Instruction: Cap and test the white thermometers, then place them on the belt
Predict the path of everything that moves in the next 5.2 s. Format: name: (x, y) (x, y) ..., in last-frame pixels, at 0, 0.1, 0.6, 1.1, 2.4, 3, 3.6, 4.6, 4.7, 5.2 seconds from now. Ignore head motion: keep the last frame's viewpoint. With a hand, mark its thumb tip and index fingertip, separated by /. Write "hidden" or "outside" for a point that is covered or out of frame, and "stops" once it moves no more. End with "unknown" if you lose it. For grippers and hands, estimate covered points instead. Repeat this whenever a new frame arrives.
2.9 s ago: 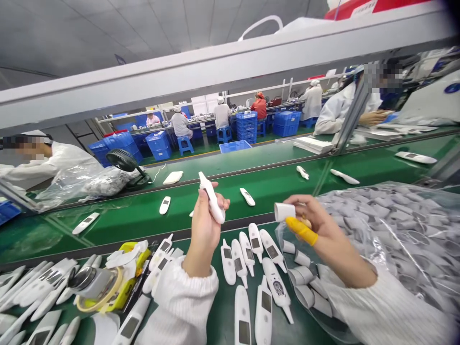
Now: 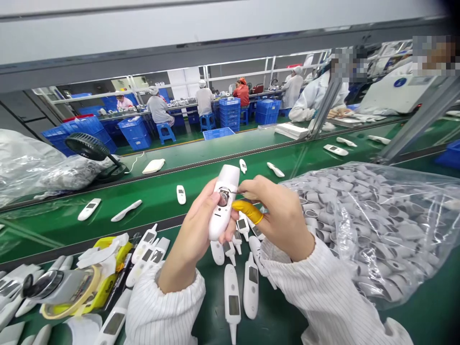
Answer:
white thermometer: (223, 205) (223, 210) (212, 208) (212, 195) (208, 173) (144, 205) stops
white thermometer: (243, 166) (243, 166) (243, 166) (243, 166) (243, 166) (205, 167) (202, 153) (253, 209) (253, 210) (257, 203)
white probe cap: (229, 175) (233, 179) (221, 176) (230, 180) (209, 172) (189, 180) (149, 197) stops
white probe cap: hidden hidden hidden hidden hidden (286, 205) (275, 197) (262, 183) (266, 177) (263, 180)
small wooden-handled pick tool: (239, 196) (240, 207) (257, 221) (258, 199) (289, 216) (297, 216) hidden (300, 195) (304, 194) (295, 196)
left hand: (222, 188)/(231, 187) (228, 196)/(235, 178) (232, 207)/(226, 169) (239, 218)/(233, 173) (208, 189)/(202, 180) (199, 175)/(193, 174) (193, 158)/(201, 160) (263, 217)/(236, 173) (262, 217)/(237, 171) (260, 211)/(244, 219)
right hand: (238, 198)/(234, 201) (239, 200)/(225, 202) (242, 205)/(231, 201) (223, 211)/(241, 202) (295, 214)/(284, 204) (299, 218)/(282, 202) (277, 196)/(272, 192) (267, 177)/(255, 164) (269, 177)/(256, 164) (264, 179)/(252, 166)

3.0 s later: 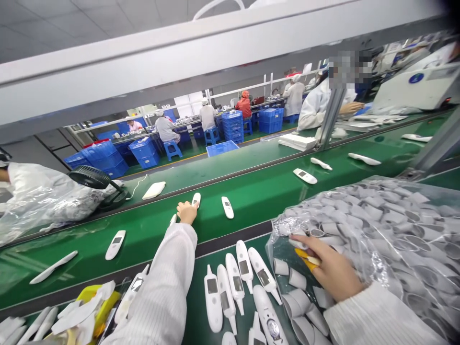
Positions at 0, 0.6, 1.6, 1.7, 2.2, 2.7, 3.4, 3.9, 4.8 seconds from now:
white thermometer: (195, 201) (135, 253) hidden hidden hidden hidden hidden hidden outside
white probe cap: (158, 241) (77, 301) stops
white probe cap: (296, 241) (277, 243) (237, 272) (241, 265) (244, 252) (225, 227) (205, 231) (217, 243) (210, 248)
small wooden-handled pick tool: (312, 259) hidden (295, 296) (300, 298) (287, 297) (251, 277) (220, 261) (221, 282) (242, 292)
left hand: (196, 202)/(190, 200) (175, 200)/(187, 197) (249, 310)/(214, 230) (248, 308)/(216, 229) (248, 288)/(227, 299) (232, 266)/(222, 254) (199, 264)/(204, 230) (209, 277)/(225, 250) (223, 288)/(218, 226)
right hand: (315, 261)/(290, 238) (279, 240)/(274, 231) (244, 260)/(233, 228) (245, 260)/(233, 228) (242, 257)/(226, 235) (247, 258)/(242, 222) (231, 262)/(231, 271) (221, 270)/(201, 273) (200, 283)/(224, 288)

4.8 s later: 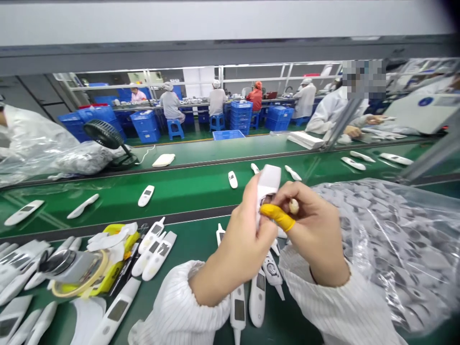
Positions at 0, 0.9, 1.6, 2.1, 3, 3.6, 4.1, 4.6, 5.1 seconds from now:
white thermometer: (265, 201) (231, 189) (200, 182) (201, 176) (93, 193) stops
white thermometer: (255, 169) (255, 169) (255, 169) (255, 169) (247, 181) (277, 219) (276, 218) (274, 211) (259, 199)
white probe cap: (270, 176) (232, 159) (208, 169) (174, 175) (101, 187) stops
white probe cap: hidden hidden hidden hidden (316, 180) (298, 187) (294, 186) (287, 189) (264, 176)
small wooden-handled pick tool: (293, 205) hidden hidden hidden hidden (345, 198) (344, 201) (330, 203) (299, 194)
left hand: (267, 212)/(265, 171) (236, 196)/(237, 165) (207, 183)/(201, 175) (209, 174)/(203, 172) (253, 175)/(248, 167) (294, 226)/(270, 180) (292, 226)/(265, 179) (283, 218)/(264, 225) (272, 204)/(258, 208)
right hand: (255, 202)/(273, 208) (308, 213)/(295, 204) (300, 213)/(290, 204) (301, 214)/(291, 208) (334, 169)/(315, 175) (310, 182)/(289, 169) (307, 183)/(285, 168) (298, 184)/(280, 170) (301, 181)/(289, 194)

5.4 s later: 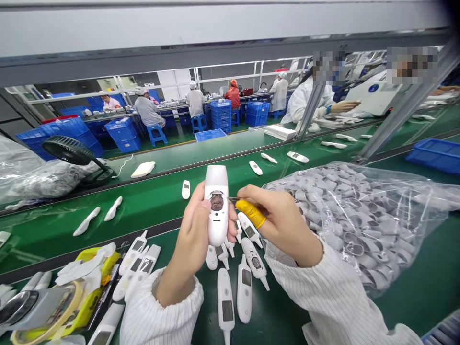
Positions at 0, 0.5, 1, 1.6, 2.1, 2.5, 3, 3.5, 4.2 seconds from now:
white thermometer: (217, 206) (216, 208) (226, 207) (234, 207) (193, 196) (215, 199) (201, 191) (176, 209) (151, 208)
white thermometer: (269, 158) (269, 158) (269, 158) (269, 158) (269, 158) (269, 158) (269, 158) (269, 158) (256, 145)
white probe cap: (216, 176) (223, 180) (229, 181) (239, 186) (190, 170) (209, 174) (207, 177) (174, 192) (157, 200)
small wooden-handled pick tool: (236, 198) (232, 205) (264, 214) (260, 200) hidden hidden hidden hidden hidden
left hand: (212, 193)/(223, 189) (216, 194)/(227, 191) (228, 216)/(231, 180) (237, 222)/(231, 178) (204, 203)/(194, 168) (215, 201)/(207, 171) (206, 192)/(202, 182) (206, 183)/(199, 179) (217, 167)/(215, 168)
right hand: (245, 204)/(239, 208) (233, 207)/(232, 211) (244, 204)/(242, 203) (228, 217)/(241, 202) (280, 188)/(271, 185) (274, 202)/(266, 197) (269, 207)/(260, 202) (274, 208)/(267, 201) (269, 210)/(262, 199)

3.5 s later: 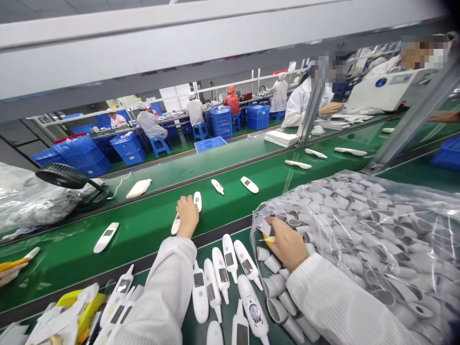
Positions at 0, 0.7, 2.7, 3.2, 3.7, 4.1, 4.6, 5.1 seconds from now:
white thermometer: (176, 224) (151, 224) stops
white thermometer: (217, 187) (213, 192) hidden hidden hidden hidden outside (181, 331)
white probe cap: (169, 211) (157, 215) stops
white probe cap: (264, 227) (263, 227) hidden (233, 224) (237, 221) (237, 227) (221, 241) (228, 231)
small wooden-handled pick tool: hidden hidden hidden (263, 224) (269, 233) (274, 241) (255, 264) (258, 260)
left hand: (199, 203)/(192, 198) (208, 187)/(208, 187) unknown

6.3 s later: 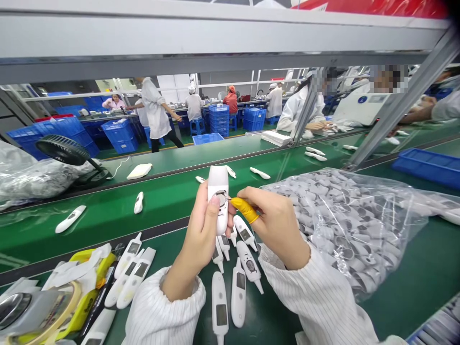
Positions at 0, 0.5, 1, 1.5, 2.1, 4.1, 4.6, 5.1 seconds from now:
white thermometer: (218, 200) (221, 211) (225, 205) (234, 202) (195, 191) (115, 212) stops
white thermometer: (231, 172) (231, 172) (231, 172) (231, 172) hidden (156, 180) (167, 186) (188, 196)
white probe cap: (218, 175) (230, 184) (227, 180) (239, 183) (192, 170) (121, 204) stops
small wooden-handled pick tool: (230, 198) (238, 208) (250, 222) (249, 200) hidden hidden hidden (262, 187)
left hand: (218, 192)/(223, 184) (224, 197)/(228, 200) (228, 214)/(234, 191) (236, 220)/(236, 180) (198, 198)/(195, 174) (155, 179)/(152, 165) unknown
right hand: (246, 200)/(239, 206) (232, 203)/(220, 206) (237, 208)/(226, 206) (221, 213)/(231, 198) (278, 216)/(268, 212) unknown

